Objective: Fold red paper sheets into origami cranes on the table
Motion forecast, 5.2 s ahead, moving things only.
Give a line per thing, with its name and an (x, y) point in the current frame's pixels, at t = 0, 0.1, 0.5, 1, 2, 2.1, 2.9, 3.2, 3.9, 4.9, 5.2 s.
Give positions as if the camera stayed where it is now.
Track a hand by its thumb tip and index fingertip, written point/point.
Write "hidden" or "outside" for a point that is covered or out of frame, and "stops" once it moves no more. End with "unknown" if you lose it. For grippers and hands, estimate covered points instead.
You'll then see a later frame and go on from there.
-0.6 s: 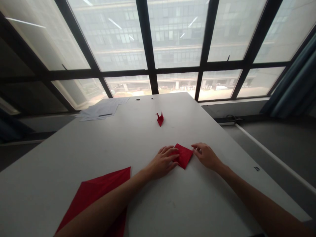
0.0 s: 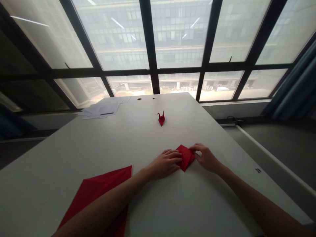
left hand: (179, 168)/(185, 161) (180, 168)/(186, 161) (180, 171)/(187, 163) (181, 172)/(187, 166) (182, 181)/(188, 175) (181, 180)/(188, 174) (182, 180)/(188, 173) (182, 180)/(189, 172) (178, 161)/(183, 150) (180, 167)/(182, 161) (180, 167)/(182, 161)
right hand: (194, 153)/(189, 153) (195, 155)/(189, 157) (191, 157)/(185, 152) (188, 160)/(185, 158) (188, 161)/(185, 157) (188, 161)/(185, 157) (191, 154)/(190, 149) (189, 157)/(187, 148) (188, 159)/(185, 151) (202, 159)/(197, 165) (194, 167)/(193, 164)

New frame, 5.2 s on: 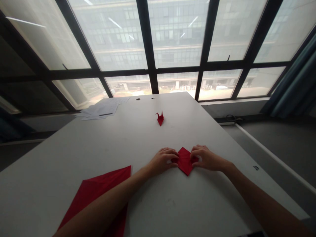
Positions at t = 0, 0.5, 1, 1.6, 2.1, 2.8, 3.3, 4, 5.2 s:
partly folded red origami paper: (185, 161) (185, 161) (185, 161) (184, 160) (183, 161) (182, 160) (179, 162) (177, 165) (182, 161)
left hand: (179, 166)/(181, 160) (179, 165)/(180, 160) (175, 161)/(179, 161) (176, 158)/(179, 157) (174, 156)/(178, 154) (173, 152)/(177, 152) (173, 154)/(175, 154) (173, 154)/(174, 157) (180, 169)/(187, 163)
right hand: (193, 166)/(192, 163) (192, 167)/(190, 163) (193, 161)/(192, 163) (193, 157)/(190, 158) (191, 154)/(189, 156) (189, 152)/(186, 155) (187, 155)/(184, 159) (189, 164)/(180, 156) (188, 152)/(188, 142)

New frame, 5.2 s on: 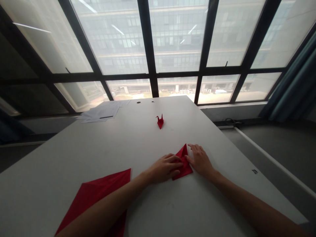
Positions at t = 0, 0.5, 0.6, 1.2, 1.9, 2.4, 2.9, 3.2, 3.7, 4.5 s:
right hand: (188, 155)/(188, 145) (187, 154)/(186, 147) (187, 154)/(185, 148) (189, 151)/(186, 146) (191, 151)/(187, 150) (189, 152)/(187, 149) (189, 151)/(188, 152) (189, 149)/(190, 151) (191, 152)/(189, 150) (190, 158)/(190, 158)

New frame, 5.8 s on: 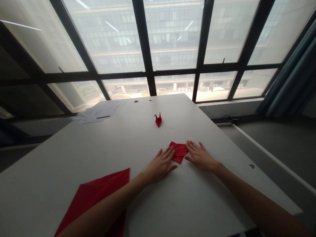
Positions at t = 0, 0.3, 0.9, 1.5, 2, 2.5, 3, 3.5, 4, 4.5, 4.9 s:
partly folded red origami paper: (179, 151) (178, 151) (179, 151) (178, 154) (178, 155) (177, 152) (176, 149) (173, 155) (174, 156) stops
left hand: (176, 167)/(177, 151) (173, 162)/(169, 148) (173, 163)/(176, 150) (172, 161)/(175, 157) (173, 162)/(176, 158) (175, 165)/(176, 158) (170, 153)/(173, 151) (166, 149)/(167, 143) (173, 160)/(171, 146) (176, 166)/(179, 155) (176, 170)/(179, 161)
right hand: (184, 156)/(185, 144) (185, 156)/(185, 143) (182, 158)/(178, 147) (182, 160)/(175, 152) (182, 171)/(175, 155) (182, 158)/(181, 161) (188, 149)/(183, 146) (179, 163)/(173, 153) (180, 164)/(173, 154) (180, 161)/(177, 148) (180, 167)/(178, 162)

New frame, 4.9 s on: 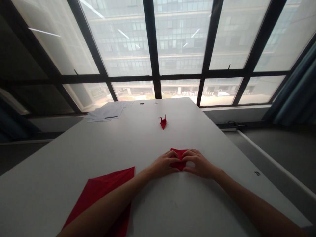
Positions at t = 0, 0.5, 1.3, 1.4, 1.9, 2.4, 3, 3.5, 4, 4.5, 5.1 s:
partly folded red origami paper: (180, 159) (180, 156) (181, 152) (181, 152) (182, 154) (187, 163) (186, 165) (185, 166) (183, 163) (185, 164) (186, 162)
left hand: (180, 172)/(183, 163) (179, 164)/(181, 161) (178, 165)/(178, 151) (176, 162)/(172, 149) (179, 164)/(182, 156) (179, 166)/(184, 159) (179, 165)/(183, 157) (180, 167)/(184, 156) (177, 162)/(177, 150) (179, 165)/(184, 156) (179, 160)/(179, 163)
right hand: (184, 170)/(182, 164) (185, 159)/(184, 161) (185, 160)/(182, 158) (185, 161)/(182, 158) (186, 157)/(183, 155) (190, 153)/(187, 148) (186, 161)/(183, 162) (183, 166)/(181, 165) (182, 168)/(180, 167) (186, 162)/(181, 158) (192, 153)/(188, 152)

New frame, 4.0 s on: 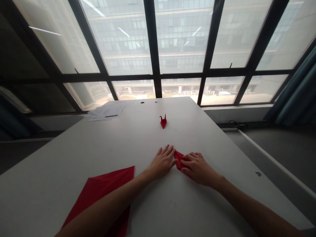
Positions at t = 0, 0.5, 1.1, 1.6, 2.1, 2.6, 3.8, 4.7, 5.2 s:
partly folded red origami paper: (182, 163) (184, 164) (186, 161) (180, 156) (180, 155) (180, 157) (180, 157) (182, 157) (185, 154)
left hand: (177, 161)/(177, 150) (178, 165)/(183, 156) (178, 160)/(179, 163) (179, 167)/(182, 152) (174, 154)/(175, 148) (173, 155)/(173, 155) (170, 154)/(170, 156) (179, 164)/(183, 157) (180, 166)/(185, 165)
right hand: (182, 168)/(180, 167) (186, 161)/(181, 158) (192, 153)/(188, 152) (184, 163)/(181, 156) (187, 159)/(181, 154) (187, 160)/(179, 157) (185, 162)/(181, 162) (183, 159)/(182, 147) (192, 151)/(189, 144)

